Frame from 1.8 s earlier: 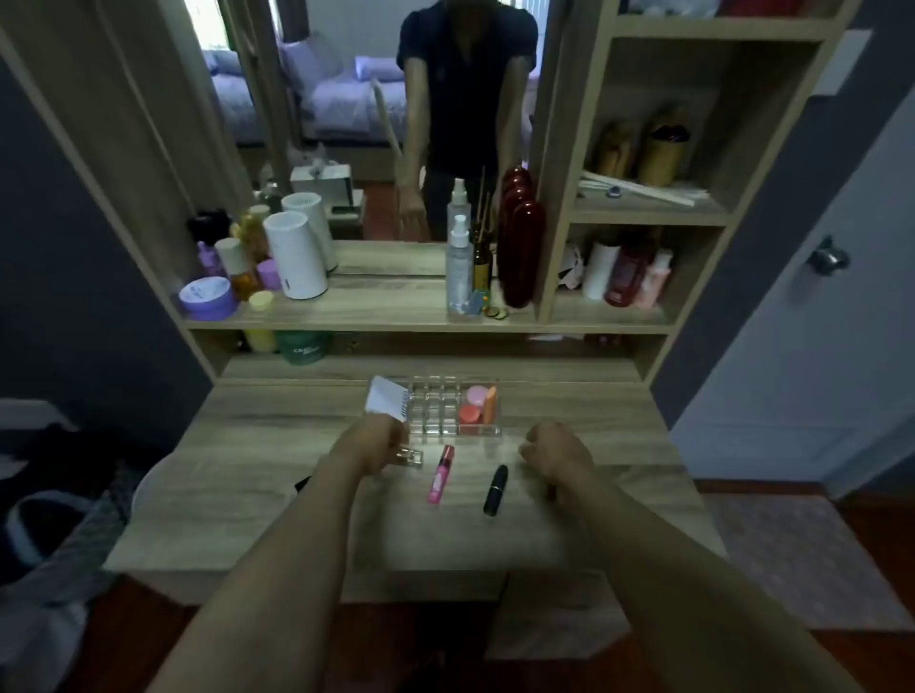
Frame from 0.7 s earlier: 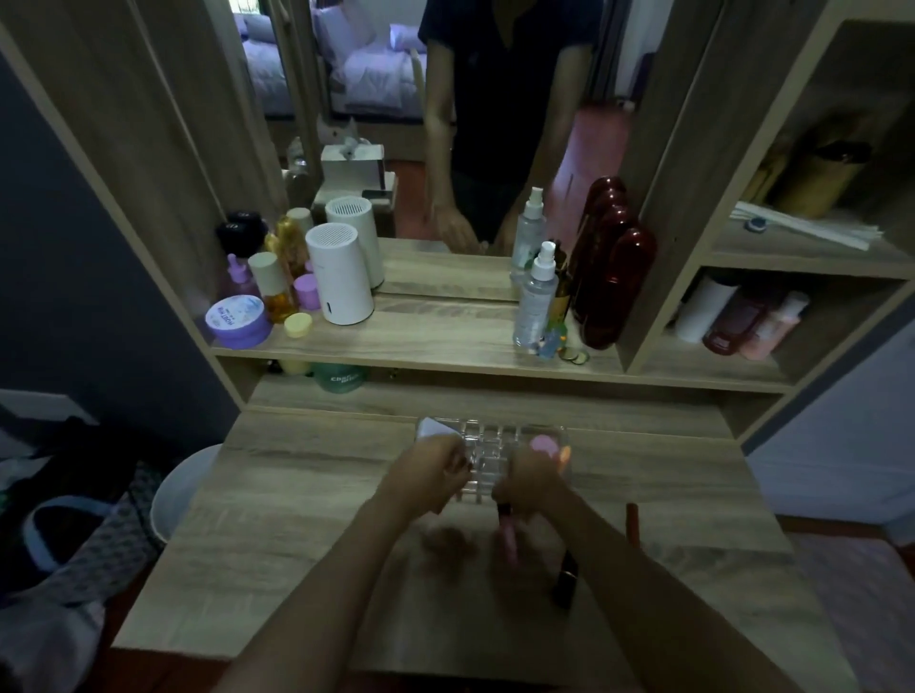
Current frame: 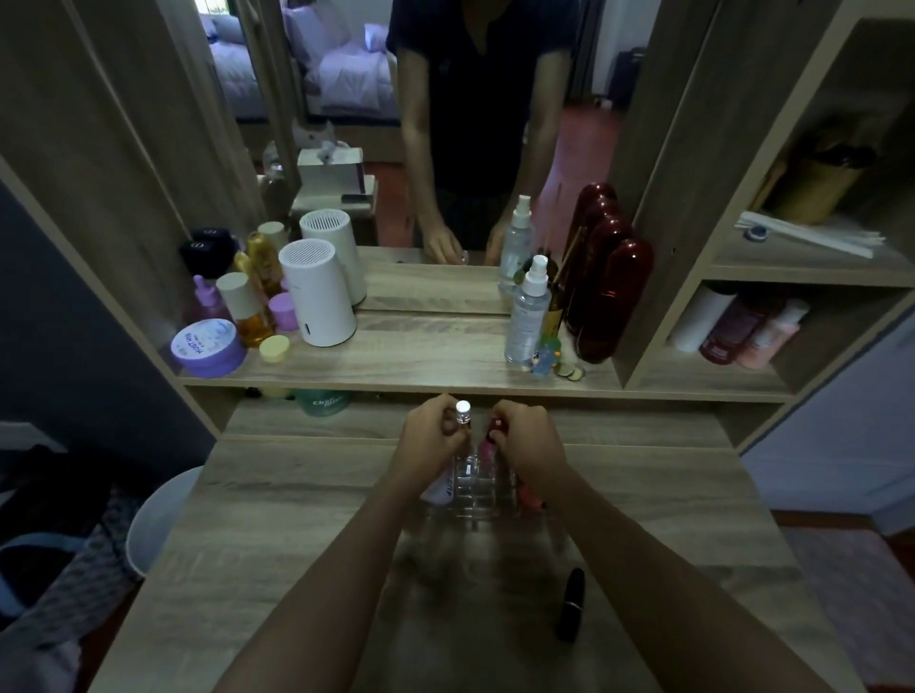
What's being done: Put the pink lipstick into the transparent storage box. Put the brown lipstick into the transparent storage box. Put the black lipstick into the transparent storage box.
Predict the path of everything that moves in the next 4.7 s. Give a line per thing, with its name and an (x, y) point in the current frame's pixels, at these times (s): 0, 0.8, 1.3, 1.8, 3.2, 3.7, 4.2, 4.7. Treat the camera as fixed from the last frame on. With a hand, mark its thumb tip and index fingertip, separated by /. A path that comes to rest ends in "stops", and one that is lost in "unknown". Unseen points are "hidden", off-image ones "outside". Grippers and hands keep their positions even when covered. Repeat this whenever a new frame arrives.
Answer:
brown lipstick: (633, 567) (633, 567) (633, 567) (639, 573) (509, 439) (508, 446) stops
black bullet-shaped lipstick: (570, 604) (570, 604) (570, 604) (570, 604) (570, 604) (570, 604) (570, 604) (547, 575)
silver-capped lip gloss: (463, 421) (462, 439) stops
black lipstick with silver trim: (344, 592) (344, 592) (344, 592) (344, 592) (399, 554) (448, 479) (462, 464) (462, 466)
left hand: (462, 432)/(463, 418) (460, 451)/(462, 429) (467, 462)/(456, 429) (420, 467)/(401, 431) (401, 555)/(414, 540) (441, 482)/(451, 461) (460, 467)/(466, 447) (460, 467)/(462, 448)
right hand: (495, 430)/(491, 422) (514, 434)/(509, 418) (637, 540)/(648, 547) (631, 547)/(631, 524) (510, 437)/(510, 423) (549, 445)/(549, 418) (568, 563)/(588, 570) (543, 557)/(545, 537)

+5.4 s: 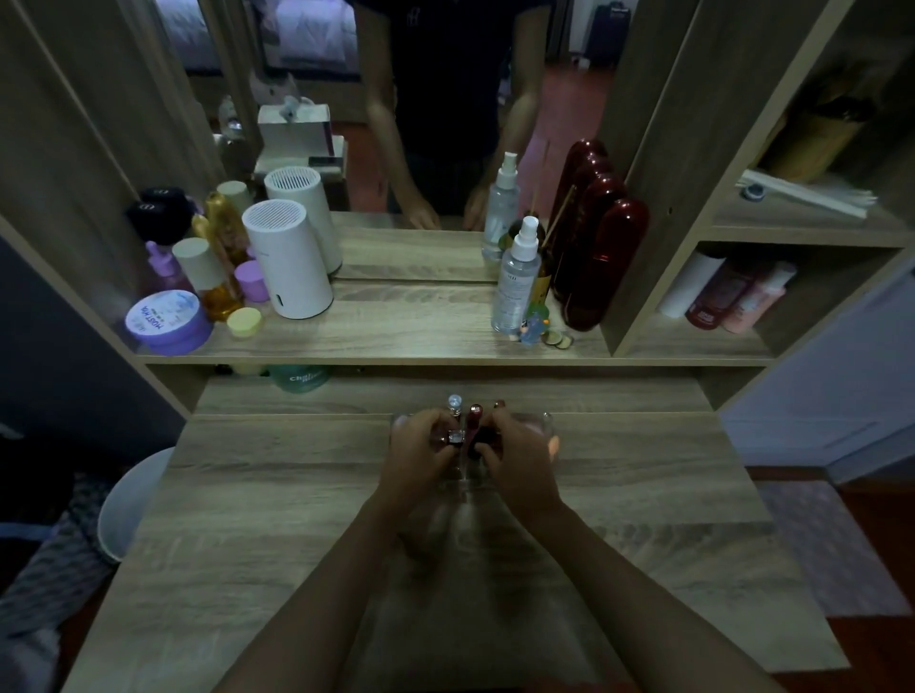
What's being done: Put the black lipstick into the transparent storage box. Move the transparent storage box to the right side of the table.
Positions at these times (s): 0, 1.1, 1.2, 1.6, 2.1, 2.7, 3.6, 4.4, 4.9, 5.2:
left hand: (454, 448)/(454, 432) (451, 418)/(443, 406) (453, 412)/(447, 390) (452, 411)/(454, 391) (452, 408)/(456, 387) (448, 419)/(448, 391) (427, 425)/(425, 399) (382, 473)/(386, 469) (392, 479)/(396, 476) (394, 480)/(398, 478)
right hand: (484, 442)/(479, 420) (479, 406)/(485, 405) (474, 403)/(476, 395) (479, 398)/(475, 401) (478, 407)/(476, 397) (501, 407)/(497, 400) (509, 405)/(506, 392) (566, 480)/(559, 482) (560, 473)/(556, 484) (559, 466)/(561, 481)

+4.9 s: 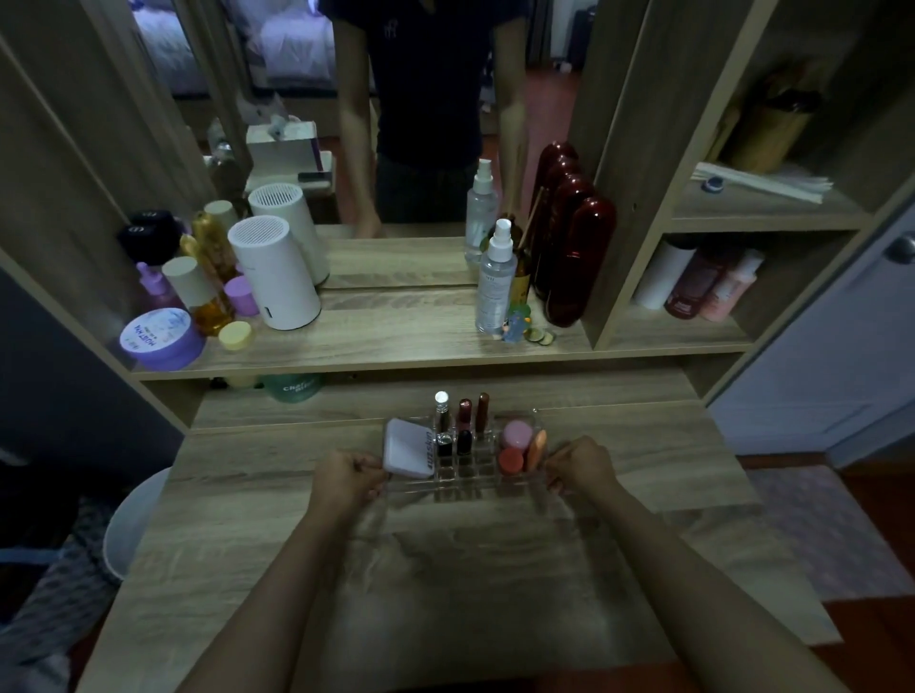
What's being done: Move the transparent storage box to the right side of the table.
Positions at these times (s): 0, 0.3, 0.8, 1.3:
transparent storage box: (465, 454) (469, 453) (536, 449) (618, 444)
pink lipstick: (465, 416) (469, 414) (533, 412) (609, 411)
brown lipstick: (482, 414) (487, 412) (552, 411) (627, 409)
black bullet-shaped lipstick: (465, 442) (469, 440) (535, 438) (615, 435)
silver-capped lip gloss: (442, 410) (445, 409) (514, 406) (591, 406)
black lipstick with silver trim: (445, 446) (449, 443) (516, 439) (598, 439)
left hand: (386, 481)/(390, 478) (389, 482)/(392, 480) (453, 467)/(457, 468) (537, 471)/(535, 478)
right hand: (550, 467)/(547, 478) (550, 460)/(552, 474) (617, 460)/(619, 472) (702, 448)/(702, 455)

